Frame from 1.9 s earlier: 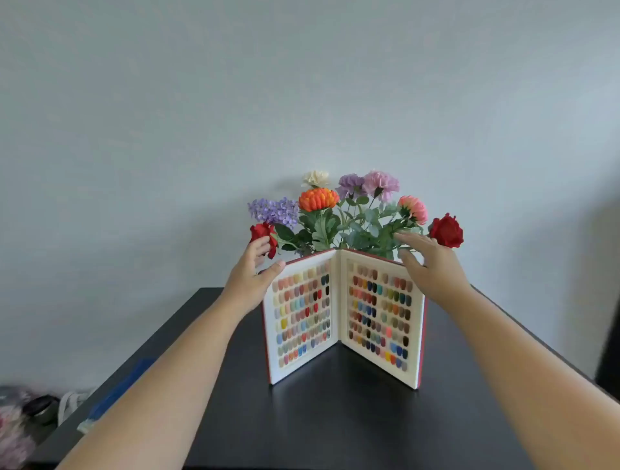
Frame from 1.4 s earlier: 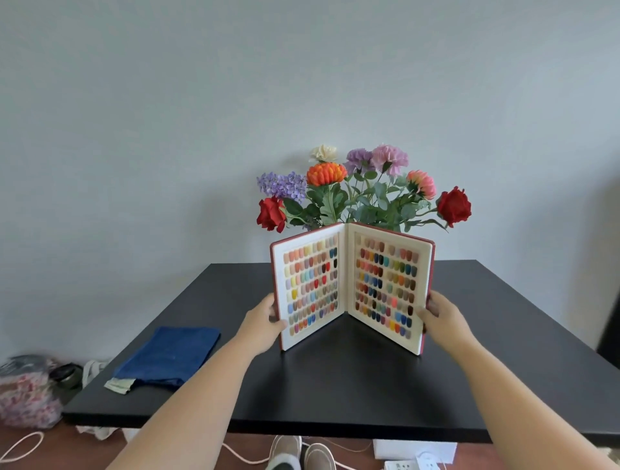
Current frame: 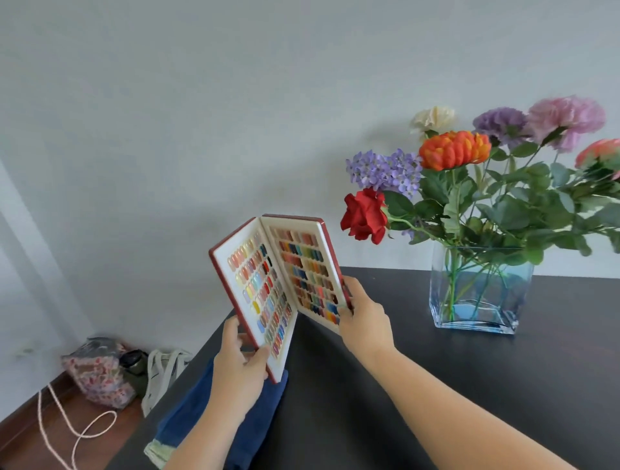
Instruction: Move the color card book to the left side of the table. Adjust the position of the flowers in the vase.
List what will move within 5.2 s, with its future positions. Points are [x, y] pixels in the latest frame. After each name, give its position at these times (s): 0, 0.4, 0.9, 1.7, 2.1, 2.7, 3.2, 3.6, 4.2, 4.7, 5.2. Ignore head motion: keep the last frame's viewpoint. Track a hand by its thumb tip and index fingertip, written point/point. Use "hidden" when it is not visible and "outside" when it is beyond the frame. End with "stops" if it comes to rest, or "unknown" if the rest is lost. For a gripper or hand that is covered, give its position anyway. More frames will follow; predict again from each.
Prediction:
nail color card book: [281, 284] [286, 260] [312, 238] [324, 234] stops
red rose: outside outside outside outside outside outside outside outside outside outside [580, 144]
eucalyptus sprig: [531, 204] [531, 204] [531, 204] [531, 204] [531, 204] [531, 204] [531, 204] [531, 204] [546, 187] [505, 174] [521, 179]
left hand: [269, 343]/[249, 316] [263, 311]/[253, 286] [271, 281]/[264, 262] [270, 285]/[258, 267] [267, 320]/[273, 310] [297, 342]/[306, 335] [415, 291]/[423, 281] [498, 253]/[505, 235] [511, 224]/[506, 222] [488, 220]/[484, 214] [507, 242]/[490, 210]
right hand: [337, 310]/[340, 278] [346, 281]/[346, 258] [371, 269]/[377, 247] [388, 270]/[393, 253] [380, 277]/[398, 259] [370, 318]/[360, 305] [572, 313]/[550, 303] [609, 264]/[612, 251] [589, 225]/[589, 221] [564, 201]/[568, 199] [539, 212]/[541, 213]

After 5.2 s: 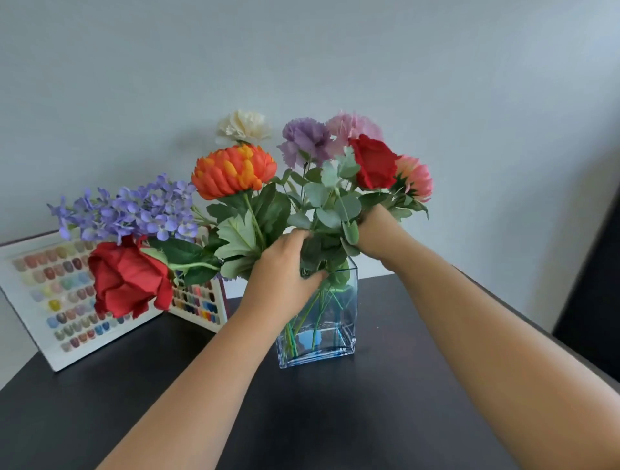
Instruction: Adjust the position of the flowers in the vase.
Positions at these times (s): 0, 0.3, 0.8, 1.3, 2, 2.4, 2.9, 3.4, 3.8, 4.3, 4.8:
red rose: [373, 162] [382, 164] [415, 174] [401, 173] [387, 170] [402, 179] [395, 178] [408, 189] [418, 196] [414, 194] [409, 187]
red rose: [130, 277] [130, 277] [130, 277] [130, 277] [130, 277] [130, 277] [130, 277] [130, 277] [130, 277] [137, 255] [143, 178]
purple lilac flower: [131, 211] [131, 211] [131, 211] [131, 211] [131, 211] [131, 211] [131, 211] [131, 211] [131, 211] [163, 192] [222, 147]
orange chrysanthemum: [234, 171] [234, 171] [234, 171] [234, 171] [234, 171] [234, 171] [234, 171] [234, 171] [234, 171] [254, 166] [296, 165]
eucalyptus sprig: [331, 199] [340, 207] [288, 150] [281, 186] [316, 198] [334, 204] [326, 208] [328, 228] [340, 213] stops
left hand: [327, 269]/[309, 234] [330, 255]/[313, 245] [297, 211]/[286, 224] [294, 239]/[276, 220] [318, 260]/[307, 263] [332, 248]/[316, 252] [312, 249]/[303, 246] [312, 261]/[302, 249] [239, 301]/[243, 296] [261, 262]/[246, 253] [248, 224]/[241, 215]
right hand: [353, 232]/[353, 234] [357, 233]/[353, 234] [358, 231]/[359, 234] [354, 238]/[355, 238] [343, 220]/[348, 236] [353, 236]/[353, 242] [345, 229]/[344, 238] [345, 240]/[347, 249] [354, 255]/[359, 246] [352, 243]/[353, 240] [353, 244]/[350, 247]

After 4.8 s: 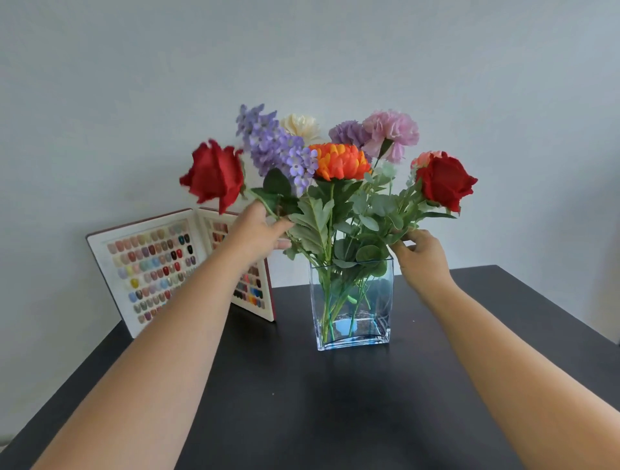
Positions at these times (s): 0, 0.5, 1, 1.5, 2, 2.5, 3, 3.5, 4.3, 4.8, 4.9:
red rose: [447, 181] [433, 170] [446, 180] [450, 183] [462, 193] [460, 192] [449, 185] [433, 171] [447, 183] [441, 180] [430, 176]
red rose: [214, 174] [263, 176] [237, 225] [254, 216] [244, 221] [244, 221] [254, 210] [253, 213] [243, 240] stops
purple lilac flower: [277, 147] [312, 151] [288, 167] [307, 160] [286, 170] [286, 170] [286, 157] [279, 162] [248, 188] stops
orange chrysanthemum: [339, 162] [357, 163] [343, 162] [355, 162] [347, 162] [347, 162] [346, 161] [347, 162] [316, 164] stops
coral pink chrysanthemum: [425, 161] [425, 161] [425, 161] [425, 161] [425, 161] [425, 161] [425, 161] [425, 161] [430, 162] [462, 161] [464, 162]
left hand: [294, 216]/[289, 208] [312, 237]/[312, 223] [287, 251]/[282, 247] [296, 243]/[295, 251] [305, 267]/[290, 257] [323, 241]/[312, 222] [336, 217]/[325, 225] [334, 224]/[324, 242] [309, 275]/[291, 246] [353, 288]/[389, 261] [349, 281]/[381, 245]
right hand: [391, 236]/[388, 240] [392, 237]/[388, 245] [392, 247]/[384, 244] [390, 249]/[385, 248] [391, 248]/[389, 250] [390, 249]/[388, 247] [387, 238]/[388, 246] [390, 237]/[401, 250] [391, 241]/[395, 227] [383, 241]/[387, 225] [386, 246]/[387, 233]

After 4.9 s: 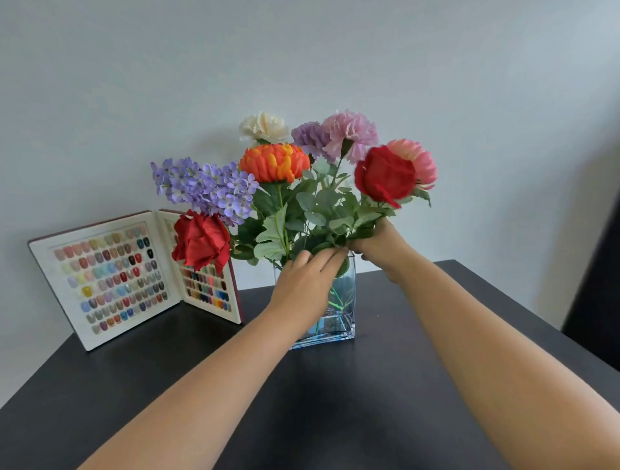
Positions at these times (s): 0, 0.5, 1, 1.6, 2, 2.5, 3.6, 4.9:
red rose: [386, 175] [355, 155] [379, 165] [401, 189] [394, 184] [376, 171] [399, 192] hidden
coral pink chrysanthemum: [414, 162] [418, 159] [421, 174] stops
left hand: [312, 279]/[342, 243] [308, 254]/[330, 230] [305, 259]/[328, 242] [269, 284]/[279, 279] [283, 262]/[274, 273] [291, 256]/[278, 281] [294, 256]/[269, 283] outside
right hand: [346, 244]/[348, 231] [347, 227]/[348, 230] [346, 239]/[348, 237] [364, 245]/[387, 235] [348, 232]/[353, 233] [349, 238]/[341, 238] [344, 245]/[345, 229] outside/[38, 466]

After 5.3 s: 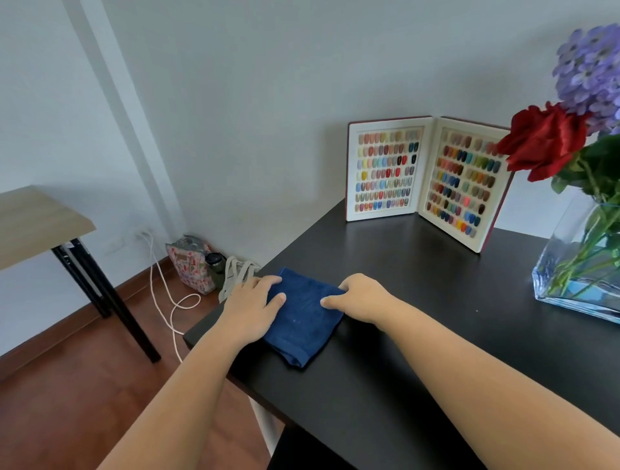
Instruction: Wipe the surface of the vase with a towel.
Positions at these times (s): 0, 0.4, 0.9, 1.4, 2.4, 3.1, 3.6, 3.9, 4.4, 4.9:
blue towel: [300, 316] [308, 314] [457, 320] outside outside outside outside outside outside outside
left hand: [281, 294]/[280, 277] [299, 286]/[292, 271] [436, 293]/[453, 257] outside/[616, 301] [591, 201]/[579, 201] [612, 199]/[601, 200] stops
right hand: [324, 301]/[344, 308] [342, 294]/[338, 285] [471, 280]/[461, 274] outside outside outside [615, 315]/[595, 301] outside outside outside

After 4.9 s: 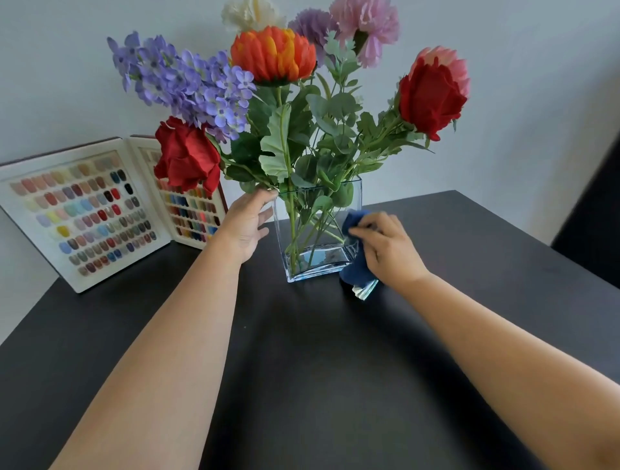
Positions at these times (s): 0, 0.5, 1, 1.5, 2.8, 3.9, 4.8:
blue towel: [357, 252] [308, 259] [320, 257] [389, 261] [361, 269] [357, 256] [349, 245]
left hand: [279, 192]/[278, 188] [280, 192]/[279, 187] [276, 191]/[277, 189] [278, 189]/[279, 188] [286, 223]/[276, 195] stops
right hand: [372, 241]/[357, 232] [316, 263]/[296, 252] [324, 252]/[304, 238] [349, 275]/[338, 271] [325, 286]/[309, 283] [364, 241]/[353, 233] [353, 227]/[345, 214]

